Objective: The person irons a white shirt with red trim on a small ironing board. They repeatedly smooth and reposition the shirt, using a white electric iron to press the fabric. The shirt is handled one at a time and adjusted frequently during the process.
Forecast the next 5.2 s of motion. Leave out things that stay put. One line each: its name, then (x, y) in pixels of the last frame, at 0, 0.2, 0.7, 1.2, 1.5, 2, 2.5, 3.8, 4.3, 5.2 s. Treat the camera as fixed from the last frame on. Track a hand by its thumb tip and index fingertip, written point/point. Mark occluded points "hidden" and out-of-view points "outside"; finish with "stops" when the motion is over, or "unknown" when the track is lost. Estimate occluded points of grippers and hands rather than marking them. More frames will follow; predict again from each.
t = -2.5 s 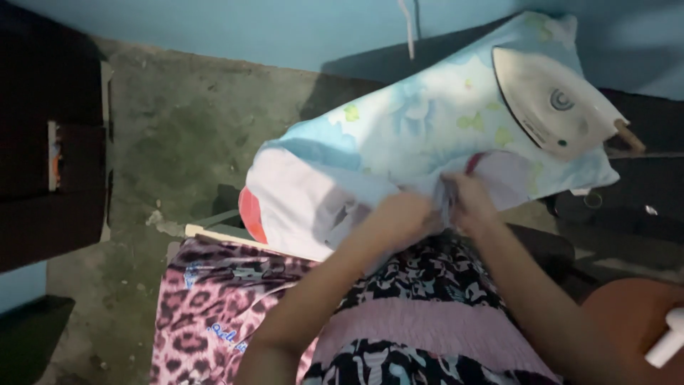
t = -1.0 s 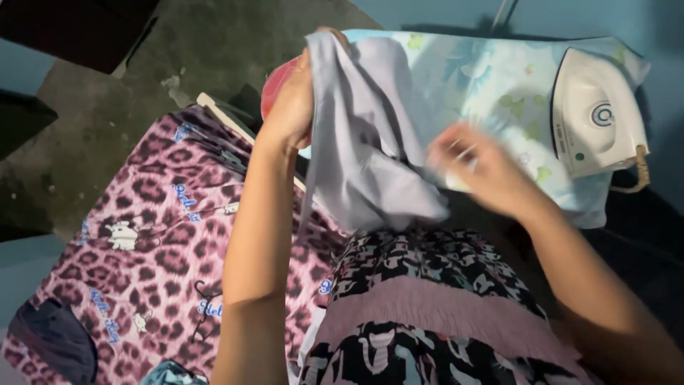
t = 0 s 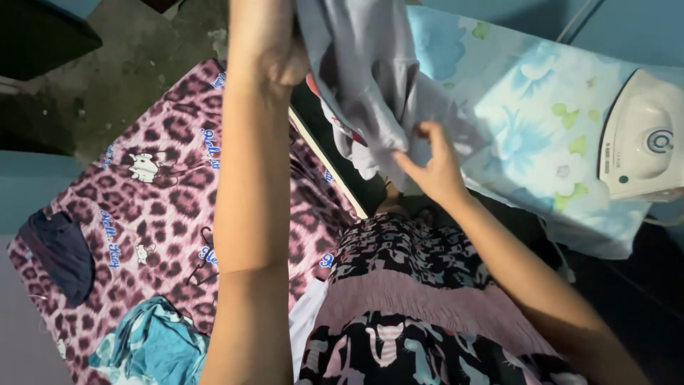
white shirt with red trim: (374, 86) (330, 90) (426, 131) (248, 204) (380, 103) (457, 128) (445, 140) (432, 126) (437, 113) (424, 121)
white electric iron: (644, 139) (644, 139) (644, 139) (644, 139) (644, 139) (644, 139) (644, 139) (644, 139) outside (566, 118)
left hand: outside (252, 41)/(292, 41) (340, 116)/(345, 119) (207, 104)/(202, 86) (295, 20)/(284, 19) (436, 59)/(439, 65) (454, 75)/(442, 69) (497, 143)/(514, 94) (474, 163)/(488, 139) (409, 104)/(398, 73)
right hand: (401, 153)/(418, 132) (434, 138)/(438, 132) (493, 112)/(499, 97) (464, 193)/(447, 197) (576, 129)/(550, 112) (543, 151)/(548, 157) (528, 179)/(525, 190) (503, 176)/(533, 154) (676, 176)/outside (531, 111)/(557, 129)

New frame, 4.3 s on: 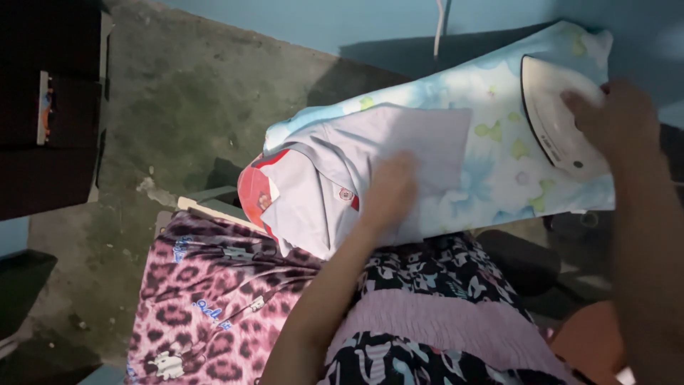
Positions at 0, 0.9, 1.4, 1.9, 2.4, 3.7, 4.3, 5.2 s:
white shirt with red trim: (358, 171) (354, 182) (355, 181) (359, 181) (372, 174) (217, 102) (348, 160) (341, 158)
white electric iron: (569, 115) (427, 147) (411, 144) (419, 155) (534, 129) (518, 127) (518, 127) (430, 179)
left hand: (414, 189)/(410, 164) (334, 178)/(310, 162) (336, 177)/(312, 161) (337, 177)/(312, 161) (335, 174)/(311, 158) (135, 106)/(135, 80) (323, 235)/(321, 214) (325, 194)/(315, 198)
right hand: (570, 98)/(607, 96) (422, 129)/(453, 125) (414, 132)/(446, 128) (422, 151)/(456, 152) (533, 112)/(569, 122) (519, 21)/(515, 14) (492, 170)/(510, 152) (428, 183)/(457, 167)

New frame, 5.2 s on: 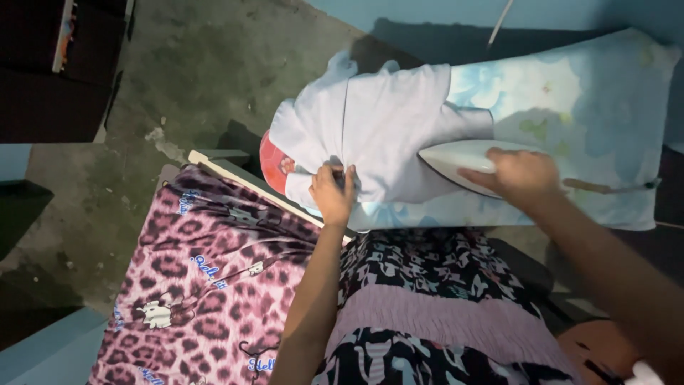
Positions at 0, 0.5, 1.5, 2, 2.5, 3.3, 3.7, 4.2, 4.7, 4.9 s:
white shirt with red trim: (376, 134) (381, 132) (387, 132) (363, 114) (404, 109) (399, 134) (398, 126) (433, 133) (329, 193) (291, 166)
white electric iron: (481, 168) (483, 174) (598, 141) stops
left hand: (353, 169)/(341, 172) (353, 170)/(342, 174) (337, 198)/(320, 211) (325, 172)/(331, 181) (407, 157)/(354, 121) (323, 165)/(306, 146) (361, 170)/(360, 159) (370, 144)/(367, 121) (54, 196)/(36, 173) (94, 57)/(63, 49)
right hand: (466, 173)/(498, 161) (460, 203)/(481, 180) (482, 176)/(492, 160) (464, 103)/(474, 85) (463, 127)/(456, 117) (449, 199)/(457, 179) (350, 179)/(366, 135) (517, 97)/(492, 89) (569, 172)/(508, 151) (526, 180)/(487, 159)

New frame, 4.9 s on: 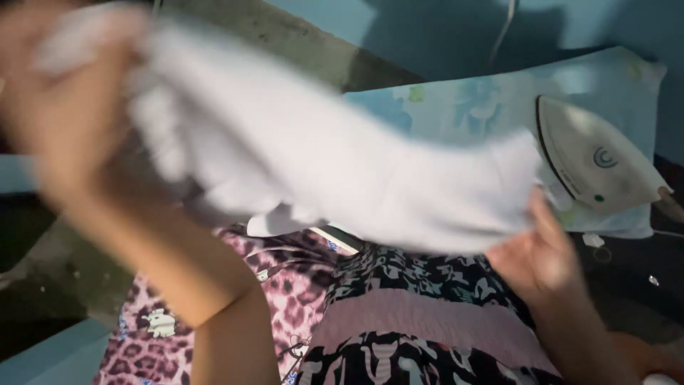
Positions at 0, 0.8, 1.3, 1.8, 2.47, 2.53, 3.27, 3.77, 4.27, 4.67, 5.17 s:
white shirt with red trim: (310, 160) (395, 130) (388, 134) (388, 136) (393, 138) (393, 138) (319, 56) (377, 106) (401, 138) stops
white electric iron: (598, 155) (598, 155) (598, 155) (598, 155) (598, 155) (598, 155) (598, 155) (598, 155) (598, 155) (599, 147) (537, 143)
left hand: (143, 50)/(116, 42) (414, 176)/(414, 154) (328, 172)/(295, 166) (317, 167)/(301, 160) (362, 181)/(335, 169) (359, 172)/(332, 163) (268, 33)/(250, 25) (343, 180)/(339, 167) (406, 197)/(392, 155) (454, 205)/(455, 172) (363, 174)/(330, 158)
right hand: (534, 188)/(496, 168) (490, 156)/(507, 143) (483, 161)/(502, 151) (484, 170)/(492, 163) (499, 160)/(506, 157) (504, 157)/(513, 151) unknown

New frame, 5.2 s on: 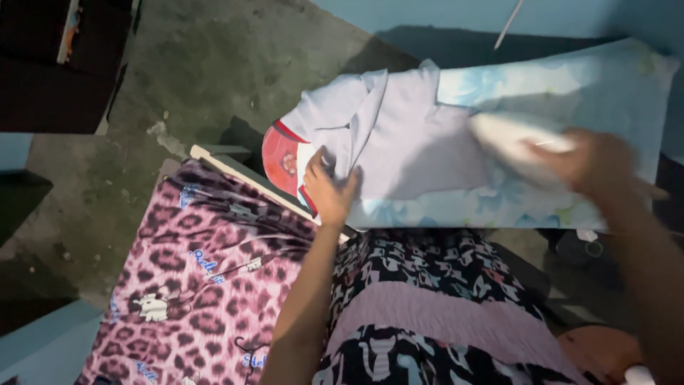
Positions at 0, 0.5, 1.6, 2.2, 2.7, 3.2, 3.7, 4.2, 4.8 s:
white shirt with red trim: (390, 137) (380, 146) (384, 145) (393, 146) (347, 136) (289, 149) (382, 171) (225, 279) (409, 152)
white electric iron: (529, 148) (448, 164) (475, 152) (590, 158) stops
left hand: (353, 173)/(318, 157) (336, 178)/(328, 181) (333, 185)/(326, 186) (364, 214)/(345, 176) (256, 166)/(252, 163) (171, 60)/(168, 18) (356, 133)/(343, 92) (127, 273)/(130, 237) (415, 83)/(399, 50)
right hand: (527, 154)/(556, 150) (445, 162)/(476, 158) (472, 150)/(506, 137) (505, 177)/(527, 160) (427, 188)/(422, 180) (455, 244)/(441, 241) (528, 191)/(529, 181) (402, 266)/(391, 261) (503, 170)/(507, 164)

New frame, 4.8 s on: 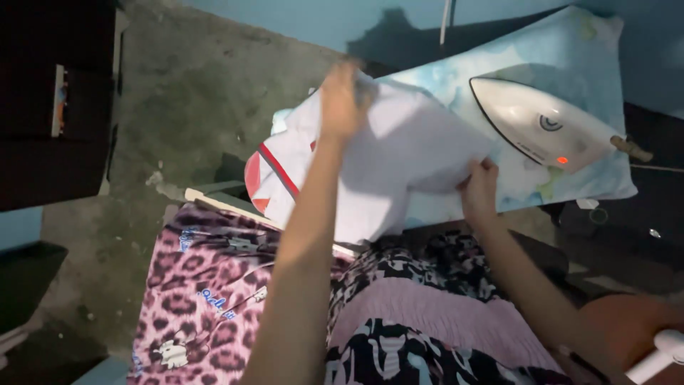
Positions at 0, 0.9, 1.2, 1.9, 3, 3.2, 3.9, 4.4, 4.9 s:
white shirt with red trim: (379, 158) (366, 150) (360, 153) (346, 159) (355, 159) (354, 161) (354, 157) (358, 157) (367, 157)
white electric iron: (543, 123) (520, 125) (486, 129) (382, 158) (444, 154) (405, 138) (434, 152) (489, 139) (517, 126)
left hand: (370, 93)/(349, 66) (395, 201)/(389, 179) (304, 171)/(276, 165) (313, 172)/(282, 163) (318, 174)/(288, 166) (320, 174)/(289, 166) (319, 175)/(289, 167) (318, 176)/(286, 168) (312, 176)/(268, 173)
right hand: (472, 160)/(476, 154) (528, 105)/(559, 112) (499, 121)/(533, 128) (388, 157)/(419, 147) (446, 139)/(480, 137) (407, 128)/(440, 119) (430, 149)/(459, 139) (485, 130)/(518, 120) (512, 106)/(547, 107)

